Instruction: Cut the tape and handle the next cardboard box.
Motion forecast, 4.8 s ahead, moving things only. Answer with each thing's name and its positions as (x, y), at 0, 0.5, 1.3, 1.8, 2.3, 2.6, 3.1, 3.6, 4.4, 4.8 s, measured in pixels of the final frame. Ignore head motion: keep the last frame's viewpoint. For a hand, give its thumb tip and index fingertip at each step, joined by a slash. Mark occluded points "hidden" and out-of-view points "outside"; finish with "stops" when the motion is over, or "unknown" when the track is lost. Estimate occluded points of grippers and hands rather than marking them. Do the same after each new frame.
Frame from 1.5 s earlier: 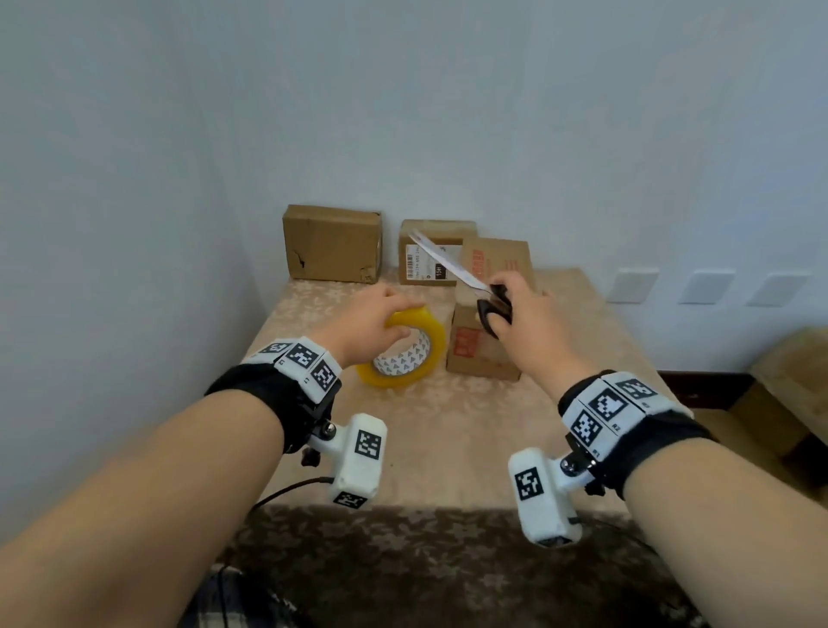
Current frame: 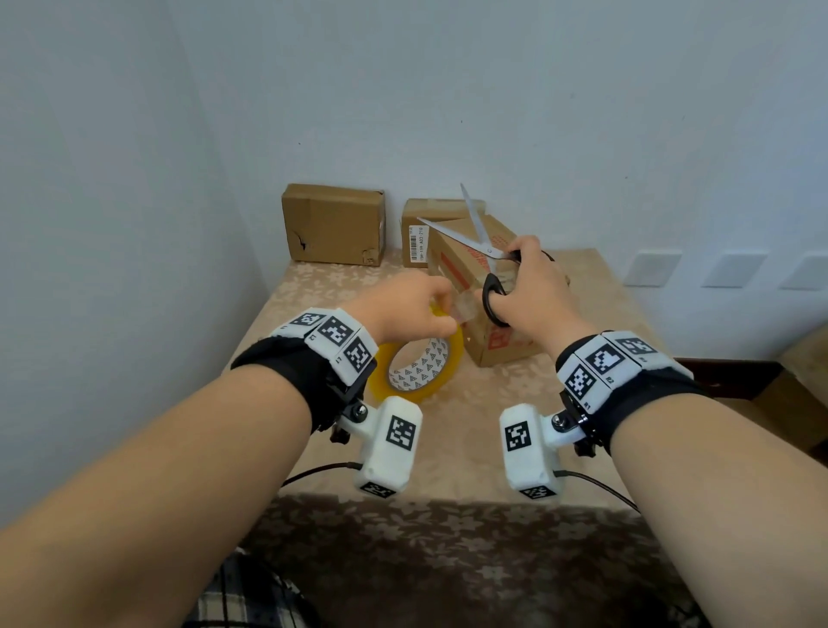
yellow tape roll: (417, 361) (433, 340) (402, 348) (414, 345) (418, 345) (414, 344) (410, 336) (412, 339) (410, 342) (383, 336)
black-handled scissors: (492, 254) (491, 252) (491, 252) (497, 247) (534, 356) (515, 360) (485, 348) (486, 350) (488, 351) (494, 357)
left hand: (452, 323)/(445, 317) (460, 309)/(444, 318) (440, 302)/(425, 312) (445, 303)/(435, 313) (445, 306)/(436, 321) (442, 306)/(431, 318) (442, 301)/(434, 308) (441, 304)/(436, 309) (439, 304)/(435, 311) (408, 286)/(404, 294)
right hand: (484, 283)/(504, 257) (489, 281)/(504, 255) (480, 288)/(505, 258) (463, 275)/(502, 258) (504, 347)/(536, 388) (478, 349)/(514, 397) (451, 334)/(476, 377) (451, 348)/(482, 377) (456, 352)/(487, 382) (461, 372)/(503, 391)

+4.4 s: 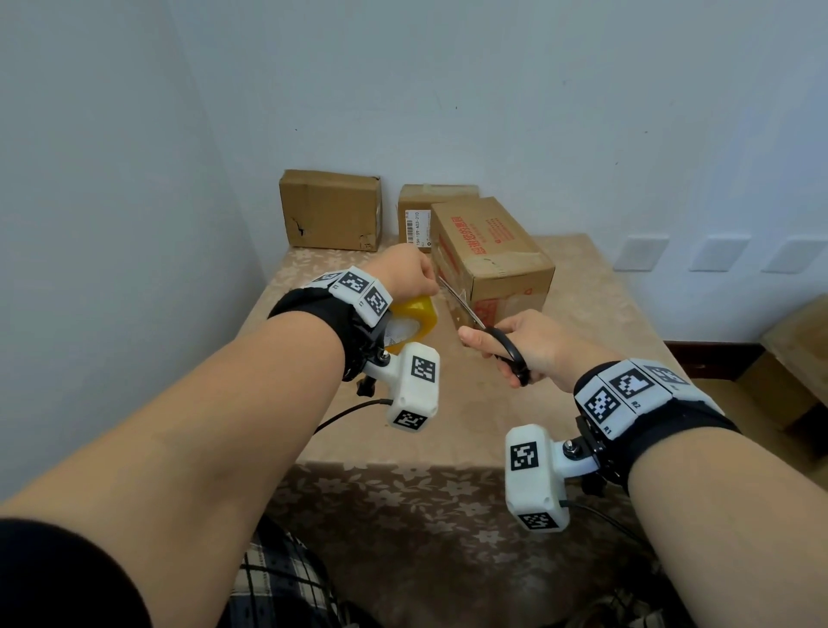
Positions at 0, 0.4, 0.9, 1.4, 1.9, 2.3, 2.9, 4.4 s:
yellow tape roll: (409, 321) (383, 315) (412, 309) (389, 311) (407, 304) (416, 305) (419, 311) (402, 270)
black-handled scissors: (484, 328) (489, 333) (499, 341) (469, 353) stops
cardboard box with red print: (492, 262) (492, 262) (492, 262) (488, 259) (485, 259) (488, 263) (492, 264) (526, 272)
left hand: (436, 285)/(433, 291) (406, 267)/(403, 275) (447, 263)/(444, 271) (413, 253)/(409, 261) (419, 245)/(418, 254) (430, 246)/(429, 255) (441, 252)/(435, 258) (407, 214)/(390, 256)
right hand: (453, 328)/(483, 357) (459, 347)/(498, 365) (508, 356)/(525, 361) (489, 249)/(501, 223) (474, 263)/(496, 224) (486, 279)/(476, 247) (502, 282)/(511, 243) (449, 223)/(447, 238)

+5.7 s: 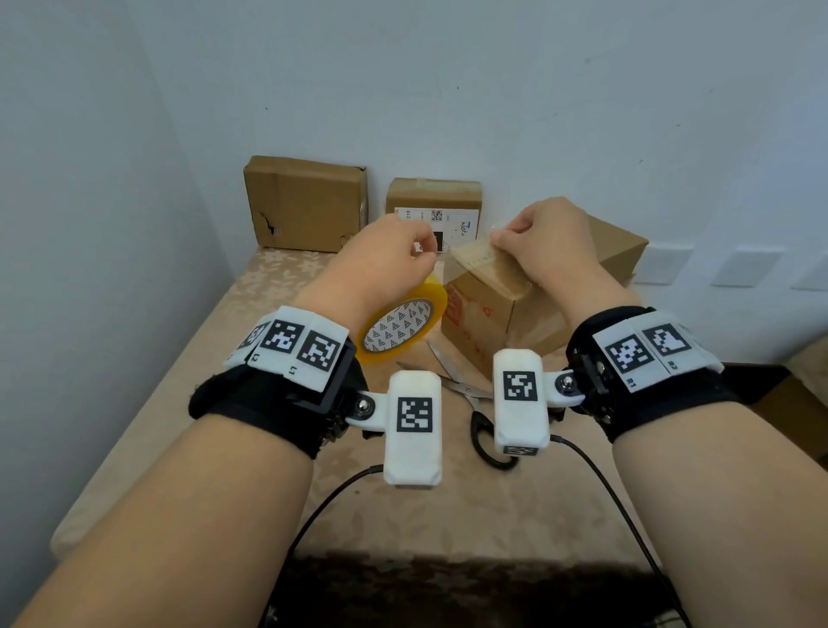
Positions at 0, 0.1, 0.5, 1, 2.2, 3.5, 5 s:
yellow tape roll: (400, 320) (400, 321) (400, 328) (385, 325) (375, 333) (388, 329) (391, 337)
black-handled scissors: (471, 394) (471, 394) (471, 394) (471, 394) (471, 394) (471, 394) (507, 347)
left hand: (433, 248)/(438, 255) (431, 250)/(437, 258) (438, 257)/(437, 260) (423, 287)/(420, 262) (412, 302)/(412, 274) (418, 296)/(411, 256) (420, 271)/(401, 270)
right hand: (495, 227)/(507, 234) (492, 233)/(515, 212) (461, 263)/(455, 259) (462, 274)/(460, 240) (439, 262)/(459, 262) (453, 238)/(452, 236) (466, 332)/(498, 376)

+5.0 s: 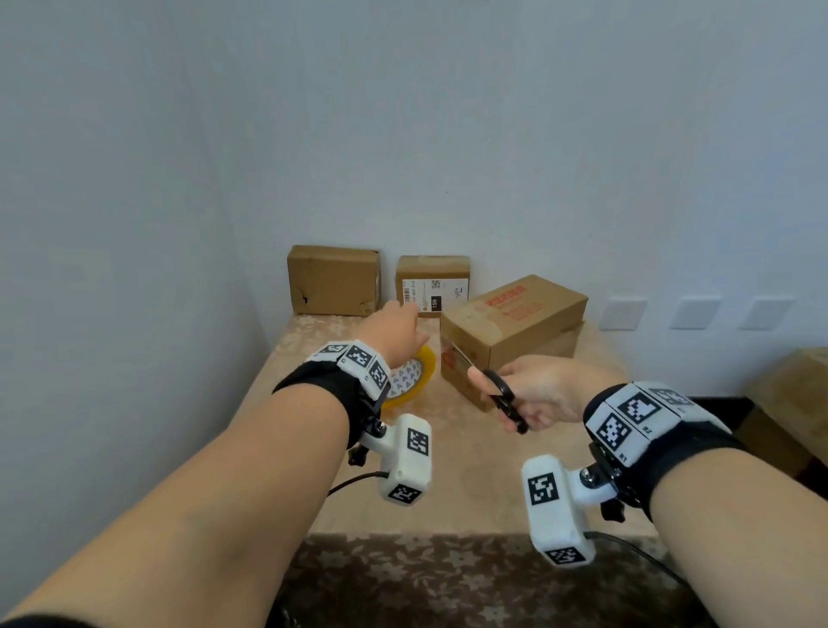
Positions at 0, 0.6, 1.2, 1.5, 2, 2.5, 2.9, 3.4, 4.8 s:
yellow tape roll: (408, 377) (406, 368) (403, 368) (400, 369) (392, 378) (360, 380) (372, 377) stops
black-handled scissors: (489, 378) (469, 372) (475, 371) (471, 368) (478, 369) (464, 427) stops
cardboard box with red print: (512, 334) (512, 334) (512, 334) (512, 334) (512, 334) (512, 334) (481, 329) (494, 327) (504, 324)
left hand: (426, 329)/(413, 328) (436, 337)/(422, 344) (423, 342)/(418, 342) (428, 345)/(420, 344) (408, 344)/(399, 351) (381, 328)/(377, 333) (387, 321)/(386, 327) (397, 327)/(397, 333) (406, 349)/(399, 338)
right hand: (461, 369)/(485, 400) (451, 366)/(464, 391) (460, 373)/(470, 394) (459, 368)/(466, 394) (466, 370)/(477, 398) (481, 384)/(481, 396) (445, 331)/(445, 320) (466, 343)/(458, 299) (408, 333)/(416, 343)

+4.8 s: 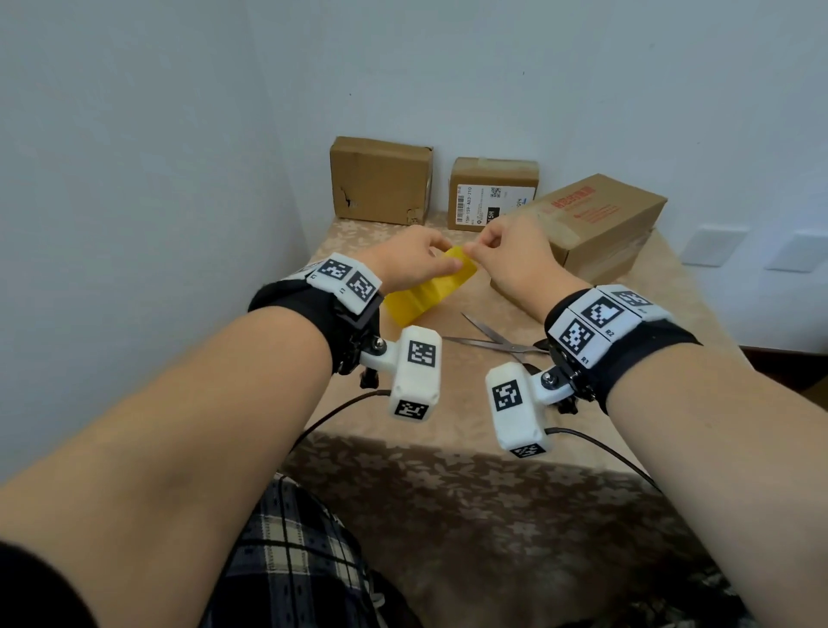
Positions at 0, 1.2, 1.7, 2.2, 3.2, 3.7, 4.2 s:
yellow tape roll: (427, 290) (453, 286) (396, 255) stops
cardboard box with red print: (582, 240) (582, 240) (582, 240) (572, 238) (576, 243) (567, 234) (529, 232)
left hand: (463, 259)/(454, 247) (476, 257)/(471, 250) (421, 245)/(421, 233) (475, 236)/(472, 211) (529, 266)/(537, 204) (559, 268)/(514, 210) (437, 211)/(454, 211)
right hand: (466, 241)/(474, 253) (488, 250)/(497, 261) (481, 235)/(506, 266) (507, 238)/(527, 221) (552, 267)/(543, 228) (650, 225)/(665, 184) (604, 225)/(609, 219)

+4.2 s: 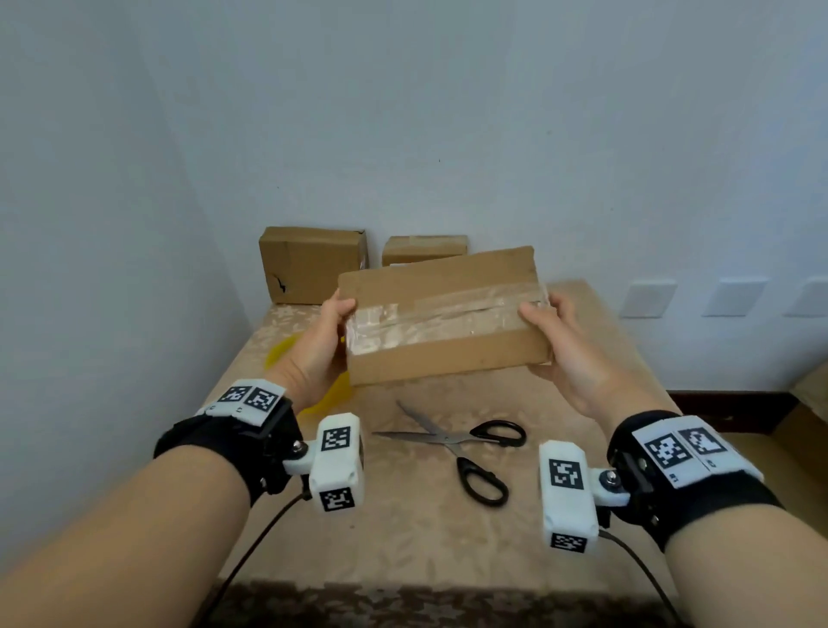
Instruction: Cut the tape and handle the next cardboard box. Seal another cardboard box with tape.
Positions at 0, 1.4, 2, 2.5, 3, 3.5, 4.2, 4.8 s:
yellow tape roll: (300, 365) (300, 365) (300, 365) (300, 365) (300, 365) (300, 365) (293, 292) (377, 298)
cardboard box with red print: (445, 316) (474, 277) (471, 301) (430, 310) (453, 267) (445, 343) (447, 351) (447, 351)
left hand: (352, 301)/(374, 297) (399, 316)/(404, 339) (473, 310)/(417, 219) (434, 263)/(407, 225) (380, 270)/(372, 289) (400, 332)/(391, 350) (315, 267)/(292, 248) (374, 252)/(367, 249)
right hand: (518, 304)/(524, 296) (526, 262)/(562, 246) (534, 268)/(546, 260) (471, 265)/(497, 221) (514, 274)/(548, 268) (512, 317)/(547, 300) (366, 278)/(368, 280) (384, 301)/(383, 284)

